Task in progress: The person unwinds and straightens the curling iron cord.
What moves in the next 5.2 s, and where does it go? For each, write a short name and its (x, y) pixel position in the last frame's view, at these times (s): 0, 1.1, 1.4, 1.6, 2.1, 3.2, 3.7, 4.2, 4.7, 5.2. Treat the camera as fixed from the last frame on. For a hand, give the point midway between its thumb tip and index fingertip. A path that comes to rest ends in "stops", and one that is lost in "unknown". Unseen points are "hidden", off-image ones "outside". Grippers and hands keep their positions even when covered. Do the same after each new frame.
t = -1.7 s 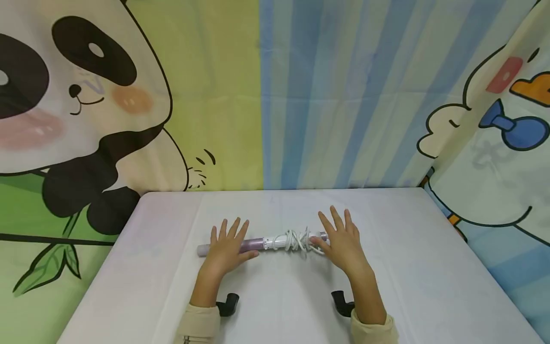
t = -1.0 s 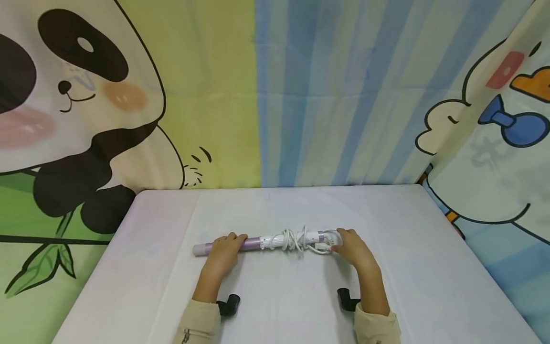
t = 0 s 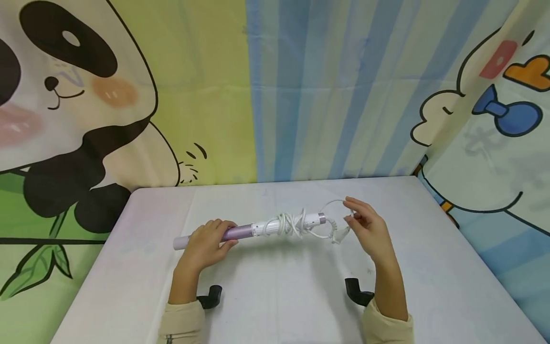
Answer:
white and purple curling iron: (253, 230) (252, 212) (252, 213) (252, 213) (253, 213) (249, 214) (247, 210) (251, 209) (246, 218) (238, 221)
white power cord with plug: (305, 226) (305, 203) (307, 204) (308, 205) (311, 207) (316, 204) (313, 202) (308, 202) (312, 214) (312, 219)
left hand: (233, 235) (233, 218) (233, 218) (234, 218) (234, 218) (230, 222) (229, 218) (231, 217) (224, 225) (216, 228)
right hand: (344, 211) (334, 236) (333, 225) (326, 219) (319, 225) (355, 210) (357, 210) (307, 218) (333, 215) (346, 227)

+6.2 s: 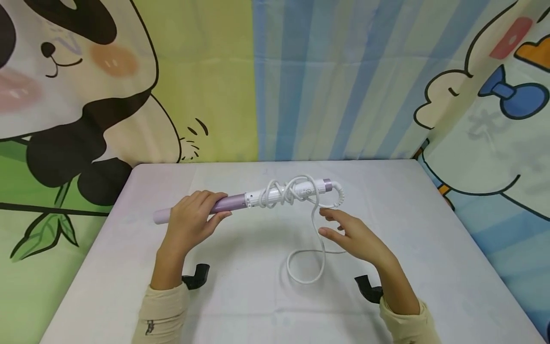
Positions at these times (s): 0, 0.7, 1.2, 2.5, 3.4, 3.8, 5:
white and purple curling iron: (246, 201) (246, 202) (245, 198) (235, 192) (237, 194) stops
white power cord with plug: (314, 218) (321, 218) (329, 213) (309, 225) (304, 223) (311, 218) (314, 228)
left hand: (225, 207) (225, 209) (222, 205) (213, 200) (217, 200) stops
right hand: (319, 223) (321, 216) (347, 199) (304, 207) (290, 212) (317, 193) (329, 218)

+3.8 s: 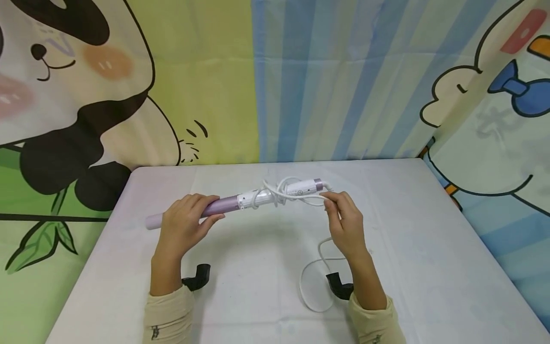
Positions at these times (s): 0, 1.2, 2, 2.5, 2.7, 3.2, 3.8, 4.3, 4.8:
white power cord with plug: (316, 225) (318, 232) (307, 234) (309, 234) (327, 230) (325, 236) (314, 239) (317, 241) (336, 241)
right hand: (322, 199) (334, 222) (280, 231) (303, 236) (330, 220) (321, 222) (326, 213) (313, 213) (355, 192)

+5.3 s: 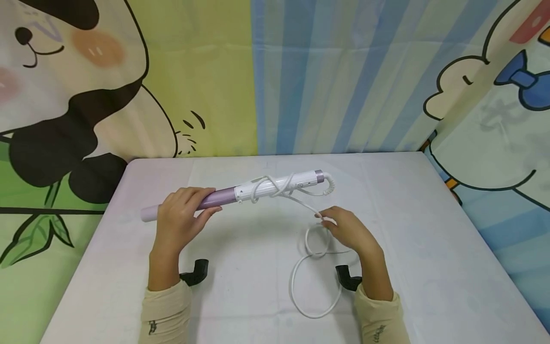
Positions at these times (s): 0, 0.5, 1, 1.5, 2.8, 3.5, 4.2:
white and purple curling iron: (235, 194) (241, 195) (241, 195) (245, 202) (238, 197) (239, 202) (225, 191)
white power cord with plug: (316, 240) (318, 245) (316, 242) (330, 241) (317, 246) (329, 246) (315, 248)
right hand: (319, 217) (300, 209) (307, 205) (361, 184) (290, 221) (341, 196) (303, 224)

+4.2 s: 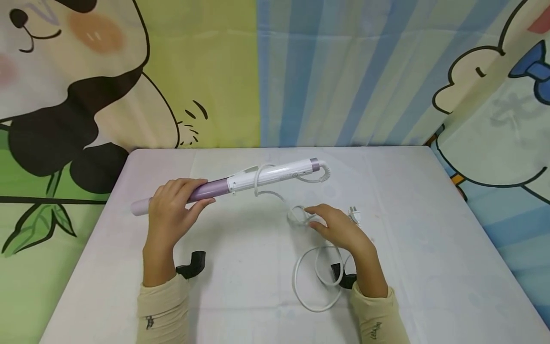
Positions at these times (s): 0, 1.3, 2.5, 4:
white and purple curling iron: (228, 185) (243, 201) (184, 179) (196, 196)
left hand: (206, 192) (221, 200) (167, 189) (181, 204)
right hand: (306, 219) (324, 195) (337, 203) (336, 206)

